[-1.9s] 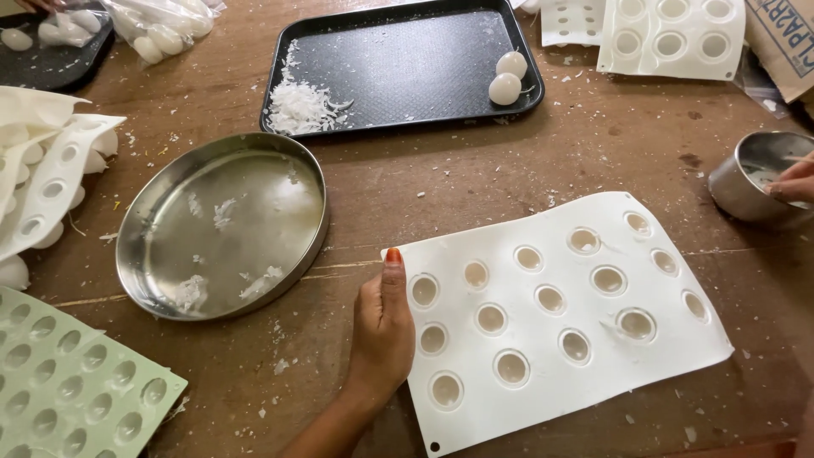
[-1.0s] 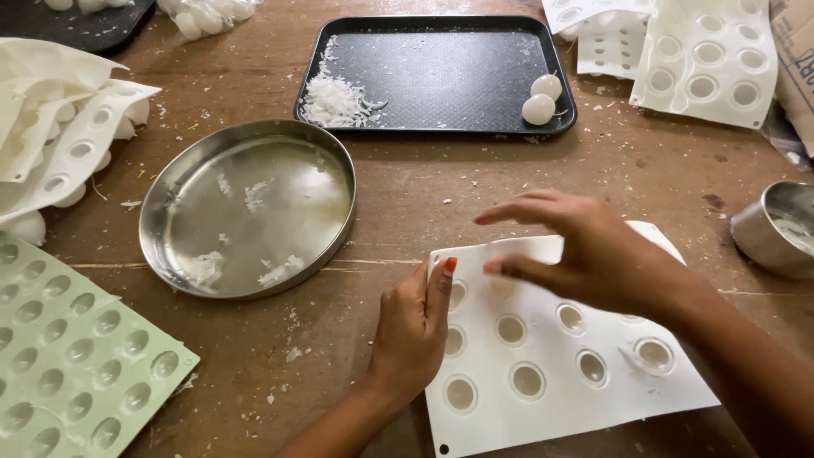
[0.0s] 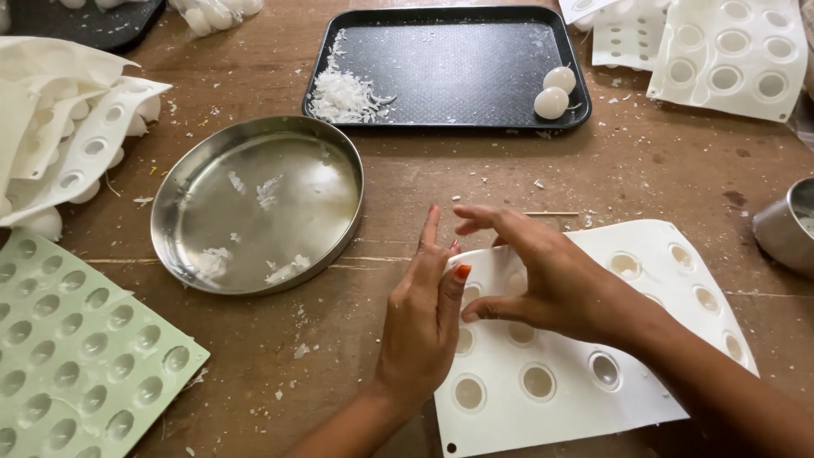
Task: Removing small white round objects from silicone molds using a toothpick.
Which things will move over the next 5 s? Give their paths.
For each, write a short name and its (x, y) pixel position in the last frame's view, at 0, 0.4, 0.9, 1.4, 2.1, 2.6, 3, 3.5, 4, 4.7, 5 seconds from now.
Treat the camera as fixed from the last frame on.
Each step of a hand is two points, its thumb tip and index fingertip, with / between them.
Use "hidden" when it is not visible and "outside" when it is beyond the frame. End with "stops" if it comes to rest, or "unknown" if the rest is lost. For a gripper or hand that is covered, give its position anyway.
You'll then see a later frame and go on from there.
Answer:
small white ball: (467, 290) (471, 289) (476, 287) (474, 287) (475, 292) (472, 294) (495, 336) (458, 318) stops
left hand: (462, 267)/(450, 222) (488, 277)/(468, 265) (466, 264)/(462, 267) (454, 262)/(460, 283) (453, 263)/(464, 280) (450, 280)/(462, 274) (448, 262)/(466, 271) (436, 247)/(460, 260) (466, 267)/(453, 257) (468, 269)/(461, 245) (454, 282)/(456, 245)
right hand: (469, 319)/(454, 213) (477, 304)/(462, 245) (478, 313)/(467, 243) (491, 296)/(467, 270) (494, 292)/(472, 269) (495, 306)/(489, 291) (479, 310)/(471, 293) (512, 246)/(496, 217) (574, 222)/(534, 177) (481, 277)/(475, 228) (479, 291)/(468, 236)

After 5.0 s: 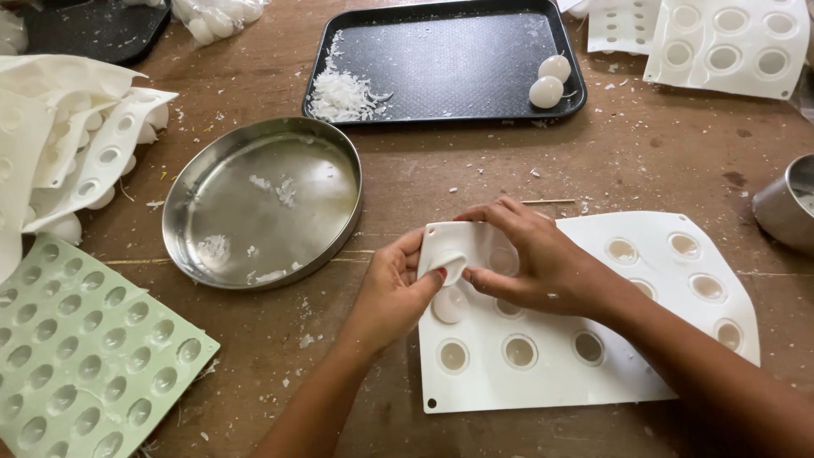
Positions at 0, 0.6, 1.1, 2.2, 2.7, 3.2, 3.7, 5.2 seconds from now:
left hand: (446, 270)/(448, 235) (442, 255)/(441, 237) (445, 249)/(425, 228) (508, 295)/(540, 288) (425, 247)/(423, 217) (434, 252)/(426, 226) (436, 257)/(418, 220) (419, 246)/(414, 225)
right hand: (469, 279)/(460, 225) (462, 277)/(457, 239) (463, 256)/(468, 220) (473, 253)/(470, 220) (470, 247)/(472, 209) (481, 250)/(459, 268) (461, 271)/(426, 273) (476, 272)/(469, 268)

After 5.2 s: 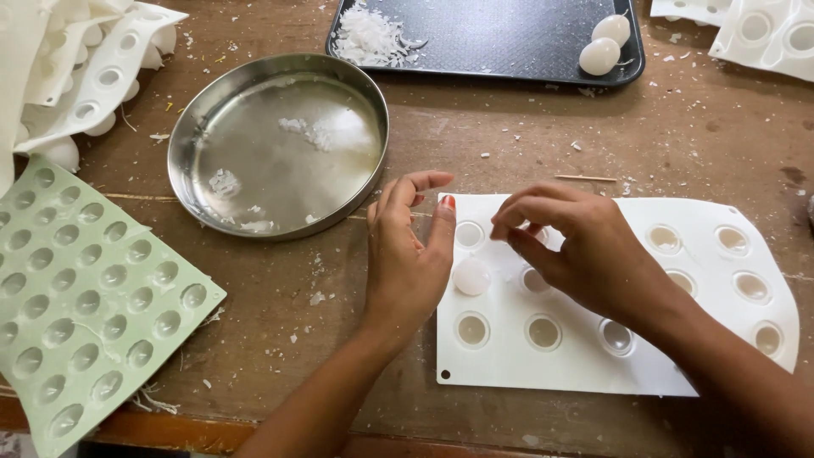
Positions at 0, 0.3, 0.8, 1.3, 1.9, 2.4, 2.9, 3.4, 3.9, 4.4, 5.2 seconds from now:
white silicone mold with round cavities: (610, 289) (610, 289) (610, 289) (610, 289) (610, 289) (610, 289) (610, 289) (615, 288) (620, 279) (627, 274) (625, 275)
small white ball: (472, 276) (473, 275) (516, 217) (513, 215) (566, 162) (568, 29) (586, 33) stops
left hand: (449, 206)/(444, 182) (447, 195)/(450, 195) (499, 225)/(503, 196) (496, 215)/(480, 211) (478, 208)/(467, 180) (496, 225)/(478, 196) (482, 219)/(467, 195) (472, 216)/(432, 235) (479, 220)/(466, 240) (496, 230)/(487, 229) (478, 229)/(487, 238)
right hand: (509, 240)/(501, 235) (483, 307)/(451, 254) (533, 230)/(509, 202) (540, 203)/(505, 205) (567, 178)/(557, 156) (559, 37)/(574, 16) (598, 18)/(617, 27) (557, 229)/(560, 214) (519, 254)/(527, 224) (506, 279)/(521, 206) (509, 275)/(516, 224)

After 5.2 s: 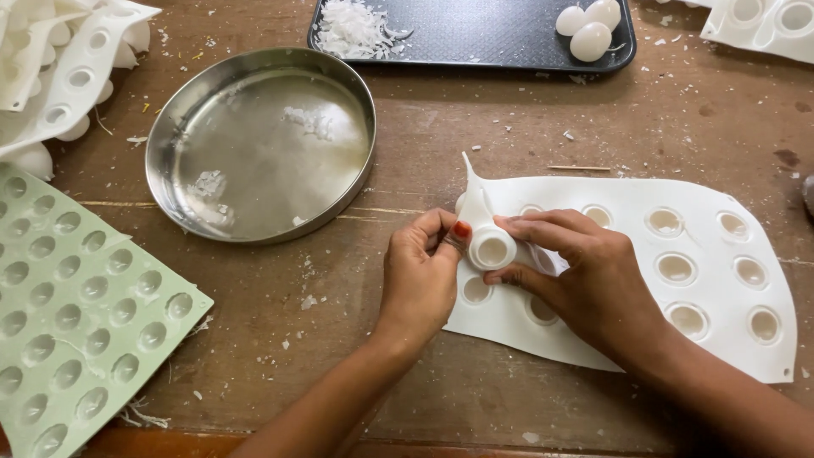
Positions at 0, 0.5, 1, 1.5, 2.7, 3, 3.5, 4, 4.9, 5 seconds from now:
wooden toothpick: (580, 168) (580, 168) (580, 168) (580, 168) (580, 168) (580, 168) (580, 168) (580, 168) (532, 255) (530, 263)
left hand: (464, 231)/(474, 240) (456, 246)/(470, 238) (457, 237)/(471, 237) (462, 236)/(474, 238) (476, 234)/(483, 245) (468, 240)/(478, 241) (460, 213)/(473, 234) (499, 237)/(486, 229) (477, 211)/(490, 246) (478, 213)/(493, 247)
right hand: (496, 278)/(501, 225) (492, 281)/(501, 219) (495, 278)/(502, 228) (512, 266)/(507, 235) (525, 267)/(525, 236) (519, 268)/(515, 239) (553, 230)/(534, 212) (805, 163)/(786, 147) (563, 282)/(556, 260) (562, 290)/(557, 271)

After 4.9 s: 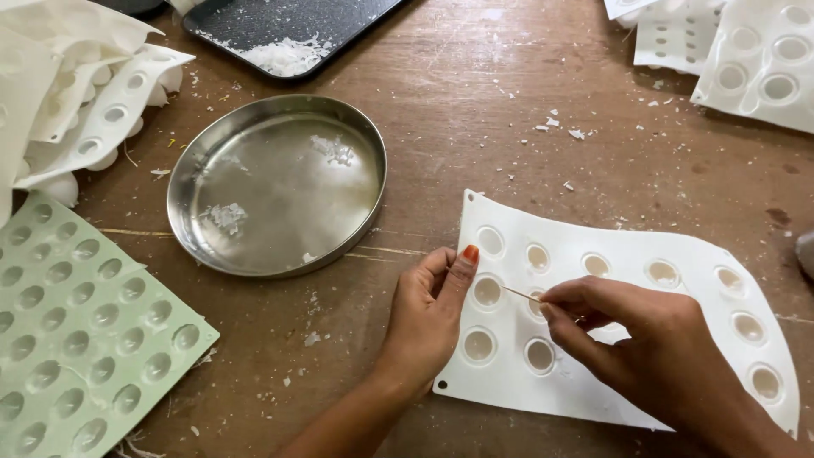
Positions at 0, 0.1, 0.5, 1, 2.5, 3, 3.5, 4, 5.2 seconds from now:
wooden toothpick: (524, 295) (523, 303) (524, 317) (519, 315) (519, 311) (513, 308) (516, 301) (513, 289) (532, 259)
right hand: (554, 324)/(547, 302) (553, 332)/(548, 313) (545, 350)/(548, 340) (536, 343)/(537, 343) (521, 338)/(527, 332) (518, 336)/(521, 327) (524, 325)/(525, 329) (530, 315)/(521, 303) (552, 277)/(534, 286)

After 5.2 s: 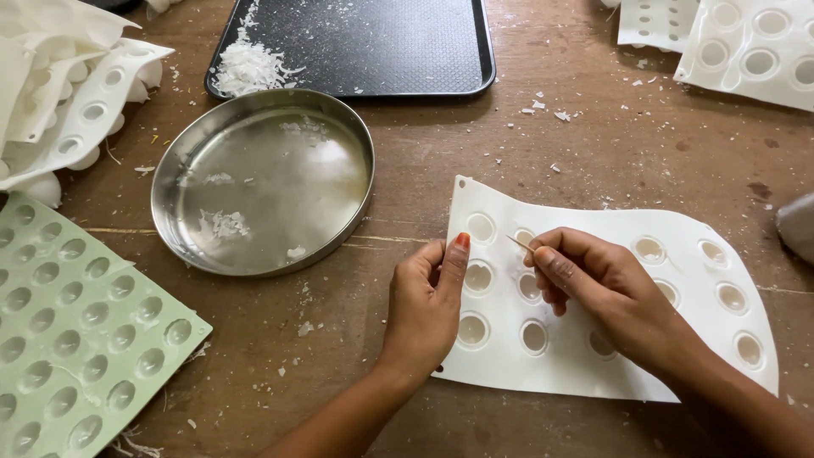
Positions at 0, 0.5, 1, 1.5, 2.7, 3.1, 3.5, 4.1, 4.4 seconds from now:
wooden toothpick: (521, 244) (505, 259) (477, 190) (443, 61) hidden (516, 270) (519, 282) (516, 294) (508, 295)
left hand: (464, 239)/(477, 276) (461, 242)/(476, 277) (453, 241)/(479, 268) (461, 241)/(480, 272) (457, 238)/(482, 264) (475, 238)/(497, 263) (503, 261)/(506, 258) (510, 267)/(509, 262) (489, 252)/(502, 263)
right hand: (540, 261)/(524, 271) (482, 278)/(494, 251) (465, 212)/(474, 202) (440, 74)/(445, 71) (596, 234)/(588, 228) (552, 292)/(518, 257) (545, 295)/(521, 266) (538, 308)/(513, 284) (529, 309)/(508, 294)

